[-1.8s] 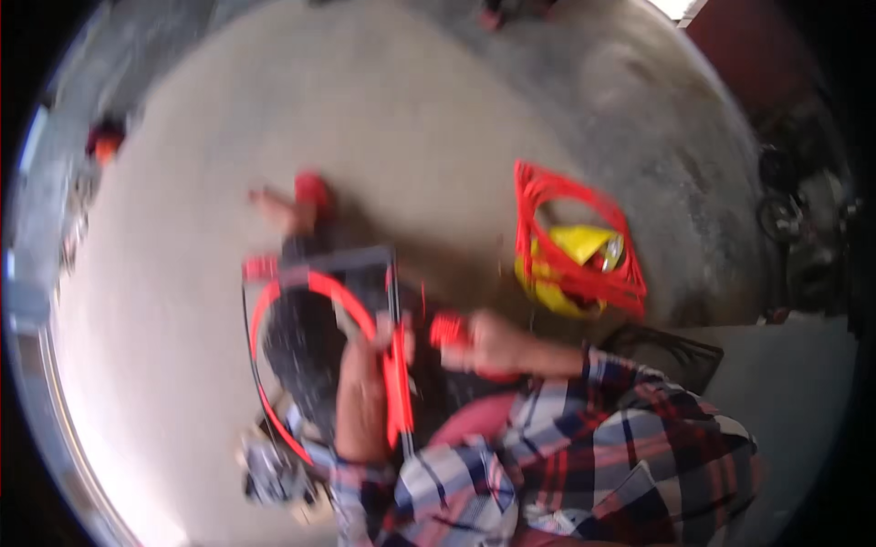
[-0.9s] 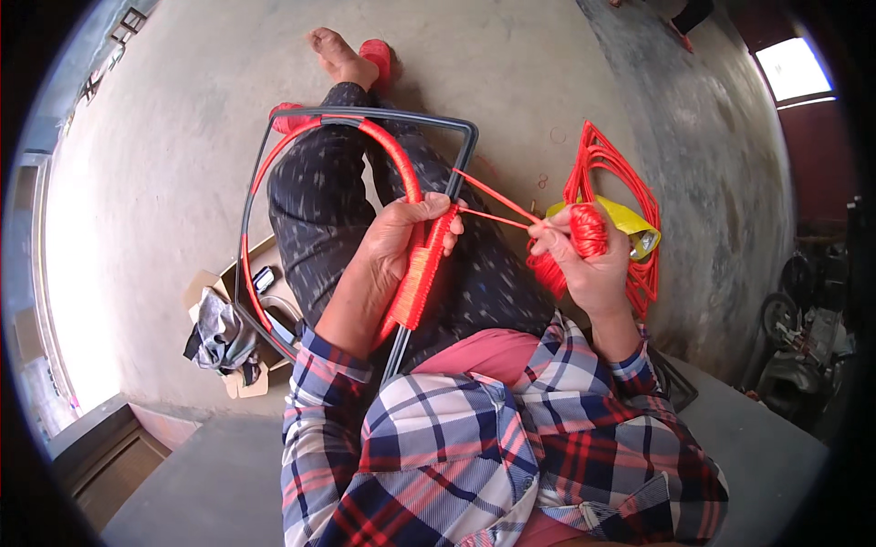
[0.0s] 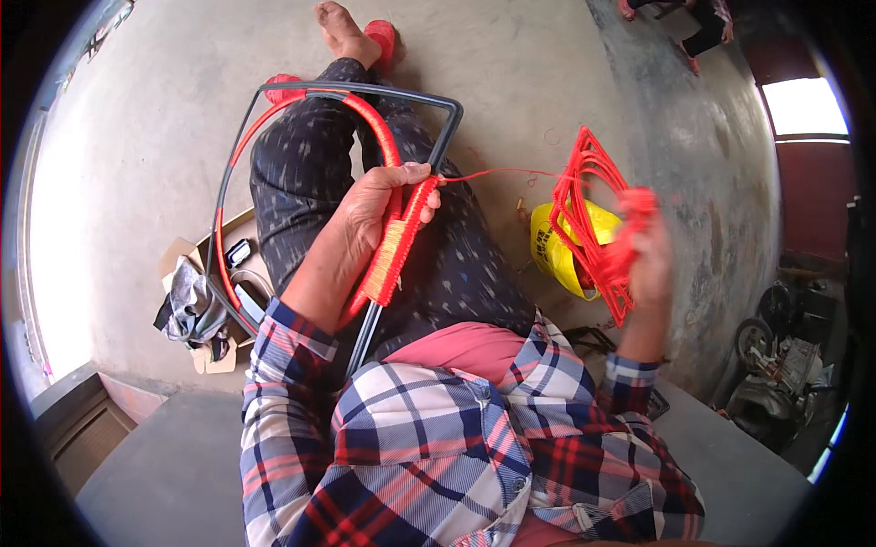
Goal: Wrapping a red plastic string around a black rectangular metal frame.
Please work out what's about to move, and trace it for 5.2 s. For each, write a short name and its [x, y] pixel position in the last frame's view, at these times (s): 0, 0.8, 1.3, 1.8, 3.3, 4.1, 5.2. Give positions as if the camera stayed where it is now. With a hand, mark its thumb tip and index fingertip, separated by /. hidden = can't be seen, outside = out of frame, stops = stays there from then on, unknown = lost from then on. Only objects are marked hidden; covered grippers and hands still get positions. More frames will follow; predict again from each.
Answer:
bundle of red plastic string: [628, 235] [458, 117] [619, 274] [479, 227] [511, 169] [503, 200] [450, 143]
left hand: [424, 164]/[429, 176] [429, 171]/[436, 180] [417, 164]/[421, 173] [421, 167]/[430, 175] [408, 157]/[430, 167] [426, 162]/[433, 176] [438, 172]/[439, 183]
right hand: [628, 234]/[625, 203] [458, 125]/[463, 99] [634, 240]/[626, 245] [459, 217]/[459, 213] [537, 190]/[537, 174] [479, 203]/[487, 199] [449, 144]/[460, 86]

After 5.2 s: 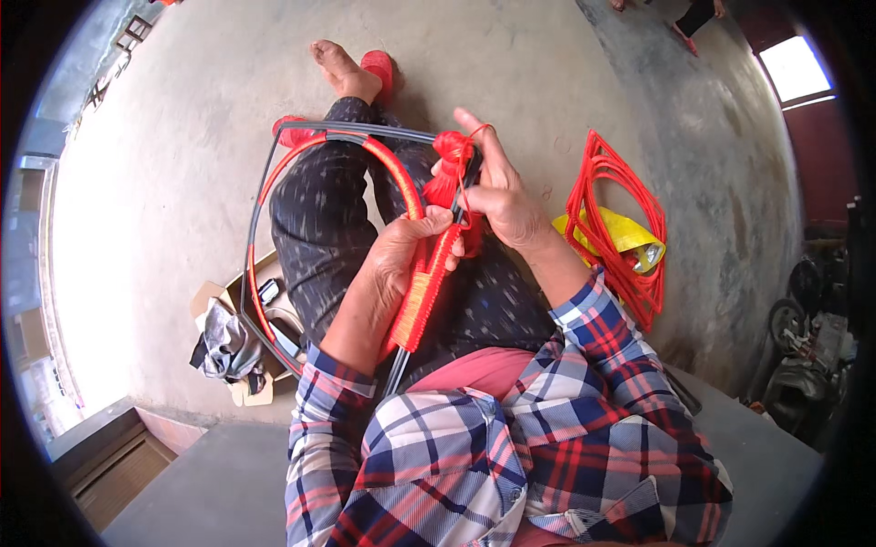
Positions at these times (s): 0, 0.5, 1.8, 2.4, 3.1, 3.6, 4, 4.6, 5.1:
black rectangular metal frame with red-wrapped ring: [353, 253] [342, 257] [336, 251] [340, 254] [332, 259] [341, 257] stops
bundle of red plastic string: [456, 181] [517, 249] [451, 138] [550, 230] [676, 242] [498, 251] [709, 214] [448, 195] [517, 233]
left hand: [449, 209]/[450, 218] [425, 198]/[429, 209] [384, 185]/[405, 162] [433, 196]/[443, 204] [411, 201]/[415, 208] [431, 194]/[444, 207] [430, 195]/[429, 202] [428, 198]/[436, 205] [422, 197]/[423, 204]
right hand: [455, 183]/[459, 120] [531, 253]/[523, 229] [452, 140]/[459, 99] [578, 244]/[568, 222] [736, 238]/[729, 233] [483, 271]/[483, 258] [724, 195]/[718, 186] [448, 191]/[448, 130] [528, 236]/[521, 222]

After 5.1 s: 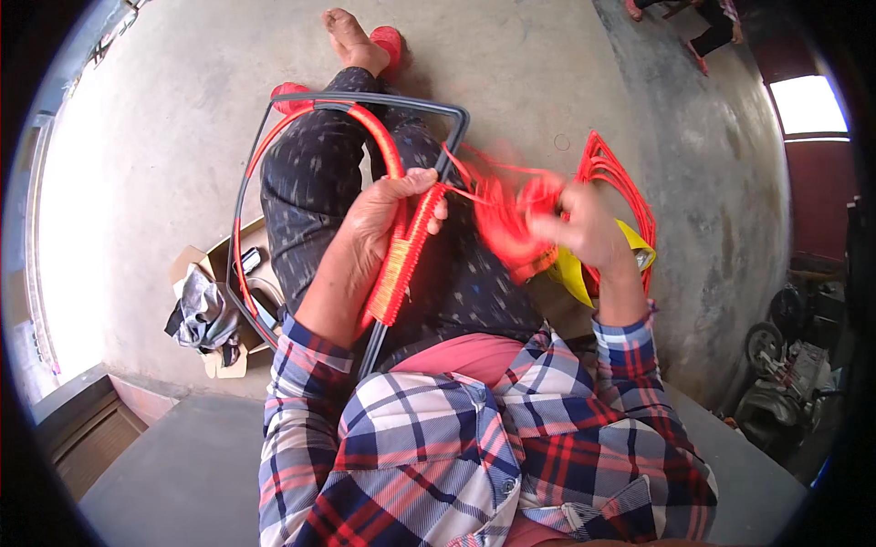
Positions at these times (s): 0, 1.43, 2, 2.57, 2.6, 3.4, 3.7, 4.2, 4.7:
bundle of red plastic string: [523, 219] [534, 238] [495, 131] [427, 111] [421, 114] [644, 235] [494, 191] [613, 246] [469, 199]
left hand: [431, 171]/[431, 179] [410, 151]/[428, 167] [380, 159]/[396, 150] [382, 150]/[430, 153] [388, 149]/[438, 157] [435, 166]/[441, 178] [436, 171]/[443, 182] [434, 164]/[437, 173] [444, 186]/[448, 192]
right hand: [535, 224]/[528, 208] [509, 243]/[521, 255] [500, 128]/[501, 111] [466, 156]/[486, 129] [457, 172]/[473, 145] [656, 210]/[652, 191] [476, 179]/[469, 167] [612, 229]/[609, 215] [463, 192]/[469, 136]

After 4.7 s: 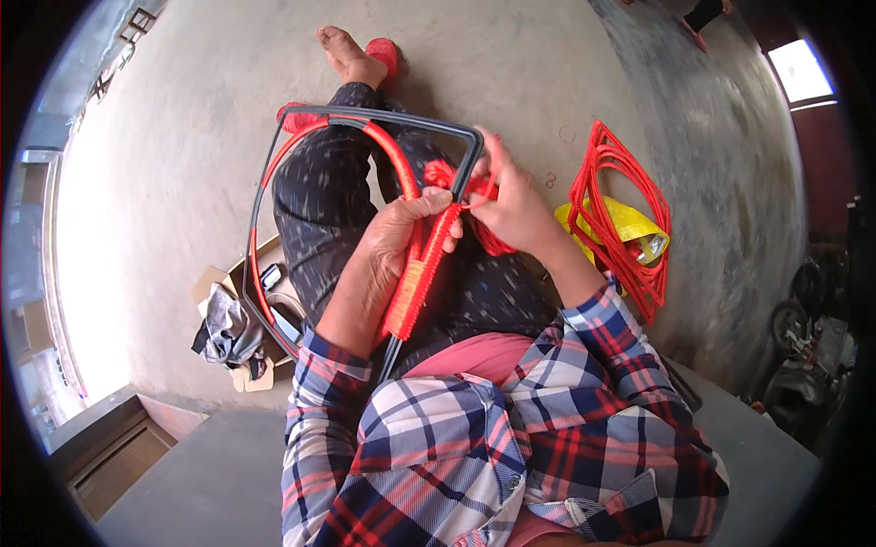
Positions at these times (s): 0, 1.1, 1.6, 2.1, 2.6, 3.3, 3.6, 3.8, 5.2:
black rectangular metal frame with red-wrapped ring: [353, 239] [348, 240] [348, 240] [346, 238] [354, 234] [341, 241] [339, 244] [340, 243] [333, 223]
bundle of red plastic string: [471, 202] [573, 219] [524, 234] [467, 150] [445, 131] [680, 283] [533, 205] [507, 208] [508, 213]
left hand: [444, 192]/[449, 198] [426, 180]/[435, 185] [432, 180]/[442, 186] [399, 175]/[401, 151] [413, 160]/[457, 172] [426, 174]/[432, 182] [428, 177]/[434, 185] [428, 175]/[439, 186] [442, 293]/[427, 286]
right hand: [464, 197]/[464, 141] [574, 197]/[565, 185] [505, 238]/[509, 241] [443, 166]/[433, 149] [468, 178]/[475, 165] [732, 275]/[721, 269] [524, 194]/[514, 184] [481, 211]/[482, 210] [483, 184]/[481, 185]

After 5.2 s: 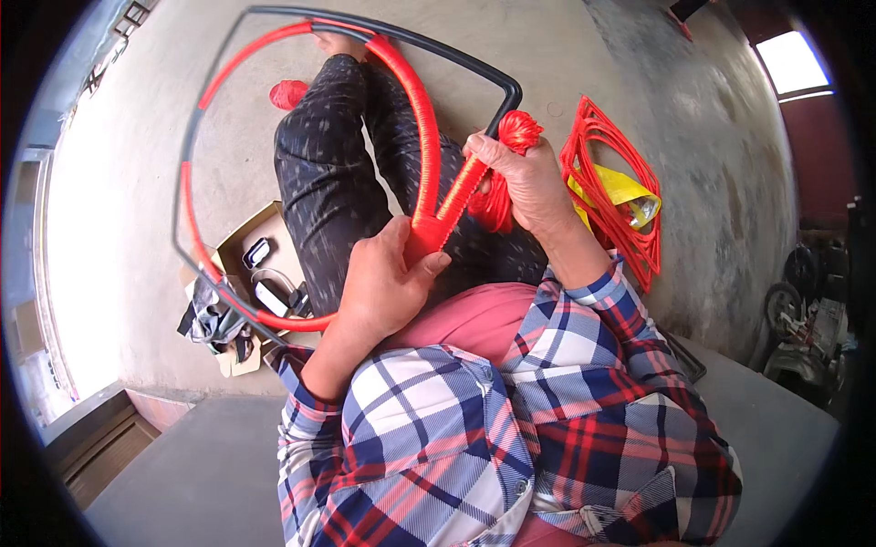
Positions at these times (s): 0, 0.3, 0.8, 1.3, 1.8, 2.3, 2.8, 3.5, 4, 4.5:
black rectangular metal frame with red-wrapped ring: [323, 178] [321, 167] [471, 66] [471, 78] [419, 85] [404, 101] [415, 108] [414, 101] [413, 104] [401, 111]
bundle of red plastic string: [504, 170] [502, 163] [624, 219] [565, 158] [503, 134] [470, 114] [533, 168] [468, 124] [631, 190] [578, 209]
left hand: [435, 254]/[419, 247] [438, 246]/[421, 237] [490, 211]/[480, 182] [489, 167]/[468, 157] [457, 160]/[442, 161] [450, 160]/[444, 164] [468, 169]/[428, 144] [442, 64]/[441, 75] [431, 77]/[437, 94] [428, 112]/[427, 109]
right hand: [477, 139]/[475, 143] [473, 140]/[472, 142] [615, 191]/[611, 175] [542, 127]/[540, 128] [471, 117]/[473, 124] [430, 103]/[439, 113] [509, 157]/[517, 165] [465, 105]/[462, 76] [652, 174]/[631, 176] [584, 190]/[571, 196]

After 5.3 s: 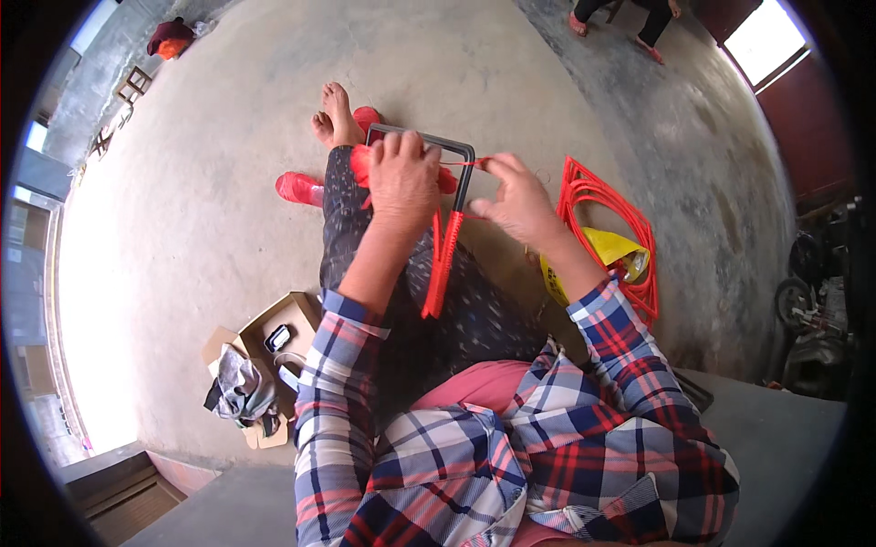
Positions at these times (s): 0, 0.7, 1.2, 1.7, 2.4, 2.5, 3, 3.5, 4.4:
bundle of red plastic string: [394, 170] [502, 384] [545, 455] [480, 207] [567, 226] [646, 249] [641, 296] [482, 258] [570, 283]
left hand: [430, 172]/[432, 153] [461, 225]/[452, 204] [467, 210]/[456, 189] [438, 162]/[439, 182] [429, 182]/[444, 200] [436, 180]/[445, 200] [428, 170]/[444, 199] [421, 190]/[432, 215] [446, 216]/[441, 220]
right hand: [482, 195]/[480, 174] [527, 384]/[531, 367] [572, 490]/[554, 461] [471, 198]/[468, 180] [619, 196]/[594, 166] [665, 220]/[637, 198] [660, 268]/[643, 258] [468, 238]/[465, 245] [577, 254]/[564, 261]

